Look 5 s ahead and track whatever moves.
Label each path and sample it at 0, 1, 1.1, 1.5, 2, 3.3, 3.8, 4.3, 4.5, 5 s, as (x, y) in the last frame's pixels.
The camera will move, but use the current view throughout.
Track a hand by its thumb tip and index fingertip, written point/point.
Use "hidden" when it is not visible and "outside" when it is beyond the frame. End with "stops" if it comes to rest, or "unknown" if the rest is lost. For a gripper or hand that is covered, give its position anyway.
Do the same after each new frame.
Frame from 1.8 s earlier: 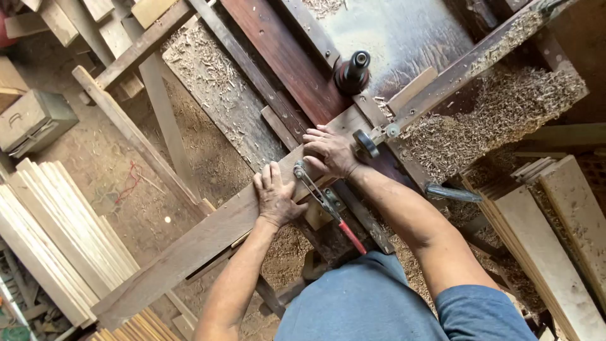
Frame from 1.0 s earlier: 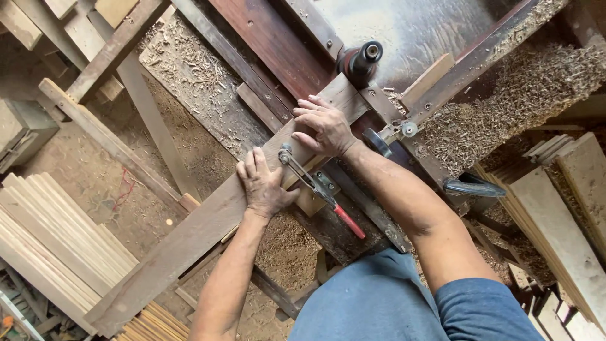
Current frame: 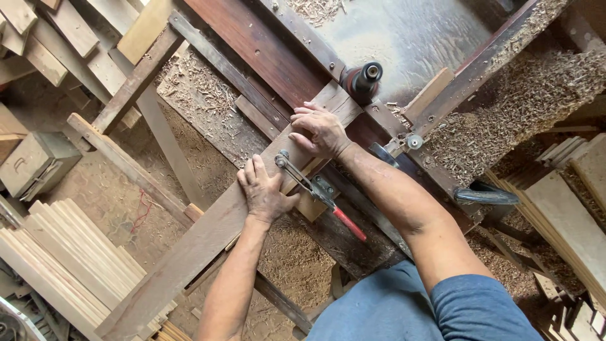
long pale wooden plank: (225, 216) (218, 210) (216, 209) (208, 213) (179, 230) (252, 293) outside outside outside (488, 300)
wooden sliding jig: (246, 220) (241, 209) (242, 208) (239, 207) (243, 190) (282, 227) (314, 275) (308, 278) stops
red-handled toggle clamp: (319, 193) (313, 184) (312, 183) (312, 178) (316, 157) (359, 225) (407, 300) (407, 296) (407, 295) (408, 291)
left hand: (297, 192)/(283, 176) (293, 183)/(279, 151) (292, 183)/(277, 157) (288, 183)/(274, 144) (220, 179)/(208, 184) (249, 338)/(262, 334) outside outside outside (477, 319)/(474, 323)
right hand: (292, 136)/(294, 126) (284, 128)/(287, 119) (283, 127)/(286, 118) (276, 120)/(278, 110) (331, 187)/(333, 194) (383, 293)/(375, 260) outside outside outside (538, 332)/outside

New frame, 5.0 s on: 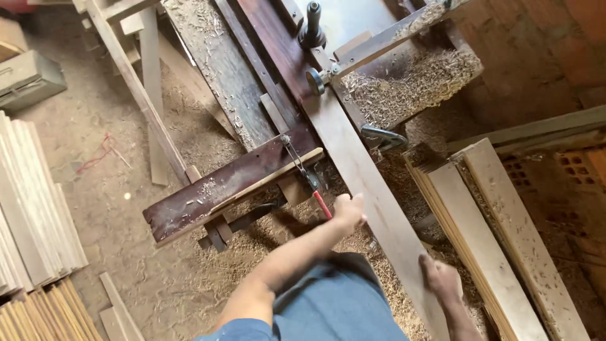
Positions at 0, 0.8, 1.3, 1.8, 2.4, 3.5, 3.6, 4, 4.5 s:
long pale wooden plank: (381, 208) (359, 170) (355, 165) (360, 157) (349, 130) (346, 135) (341, 131) (328, 110) (303, 58)
left hand: (361, 197)/(360, 207) (303, 99)/(286, 97) (299, 59)/(281, 78) (291, 51)/(274, 68) (280, 16)/(269, 35) (303, 50)/(278, 70) (301, 49)/(277, 69) (291, 35)/(273, 53) outside/(257, 13)
right hand: (425, 258)/(433, 280) (405, 219)/(414, 235) (407, 240)/(416, 252) (413, 220)/(427, 239) (398, 190)/(412, 210) unknown

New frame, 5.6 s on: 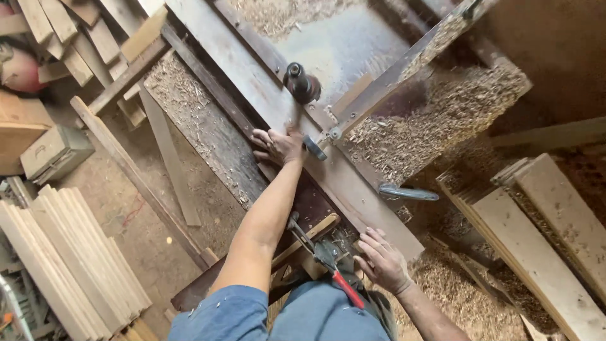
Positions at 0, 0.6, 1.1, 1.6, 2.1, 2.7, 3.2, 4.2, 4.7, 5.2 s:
long pale wooden plank: (282, 116) (269, 55) (254, 50) (254, 51) (237, 41) (212, 21) outside (163, 97) (139, 191) (12, 10)
left hand: (290, 116)/(276, 133) (257, 54)/(248, 70) (287, 98)/(265, 97) (294, 97)/(284, 101) (284, 78)/(274, 83) (277, 64)/(270, 72) (259, 42)/(253, 50) (228, 184)/(239, 185) (246, 240)/(252, 242) (216, 155)/(212, 154)
right hand: (355, 257)/(359, 240) (310, 190)/(316, 165) (302, 187)/(304, 162) (294, 166)/(289, 147) (281, 150)/(278, 129) (274, 135)/(270, 114) (257, 115)/(252, 93) (315, 222)/(305, 217) (323, 222)/(315, 215) unknown

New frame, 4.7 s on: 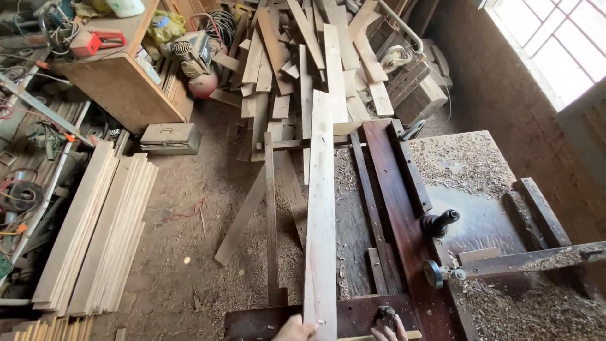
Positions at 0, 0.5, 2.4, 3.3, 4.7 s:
long pale wooden plank: (321, 208) (321, 85) hidden hidden hidden
left hand: (311, 304)/(311, 309) (345, 220)/(341, 218) unknown

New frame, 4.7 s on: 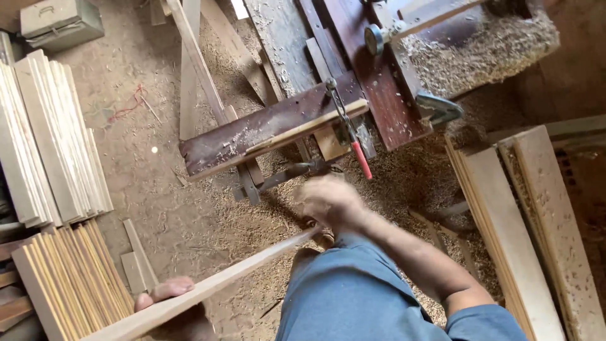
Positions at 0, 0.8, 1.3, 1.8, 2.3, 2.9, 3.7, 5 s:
long pale wooden plank: (170, 308) (231, 202) (162, 132) outside (160, 169) (251, 130) (275, 109) (245, 143)
red-handled toggle clamp: (347, 130) (345, 119) (339, 116) (349, 121) (352, 133) (349, 141) (349, 141) (356, 143)
left hand: (152, 322)/(160, 300) (222, 178)/(216, 202) (227, 101)/(208, 116) (48, 207)/(12, 230) (185, 150)/(164, 166) (297, 120)/(276, 131) (330, 132)/(322, 106) (333, 135)/(326, 113)
right hand: (310, 206)/(306, 197) (359, 148)/(366, 136) (365, 135)/(356, 135) (355, 131)/(351, 131) (354, 141)/(357, 137) (367, 113)/(373, 104) (351, 72)/(353, 62) (352, 163)/(363, 170)

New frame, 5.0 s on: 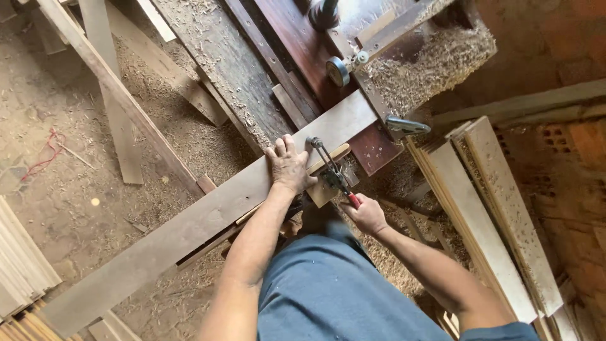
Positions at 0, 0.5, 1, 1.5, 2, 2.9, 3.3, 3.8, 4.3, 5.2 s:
long pale wooden plank: (218, 210) (229, 196) (215, 165) (212, 144) (204, 118) (206, 102) (204, 100) (200, 91) (200, 85) (173, 98)
wooden sliding jig: (256, 201) (255, 194) (243, 174) (234, 161) (225, 141) (221, 130) (218, 129) (213, 123) (213, 116) (210, 106)
red-handled toggle clamp: (336, 176) (335, 172) (323, 151) (315, 143) (306, 128) (299, 120) (297, 116) (292, 111) (289, 107) (292, 88)
left hand: (316, 181)/(303, 156) (314, 172)/(299, 155) (303, 157)/(288, 140) (293, 140)/(275, 127) (287, 126)/(268, 109) (284, 113)/(264, 97) (282, 110)/(261, 94) (279, 105)/(257, 88) (274, 99)/(256, 81) (267, 89)/(251, 70)
right hand: (341, 206)/(350, 208) (319, 128)/(320, 111) (308, 116)/(301, 89) (301, 76)/(299, 69) (294, 59)/(295, 51) (294, 45)/(295, 37) (291, 41)/(292, 32) (289, 34)/(291, 26) (286, 28)/(287, 20) (307, 89)/(309, 103)

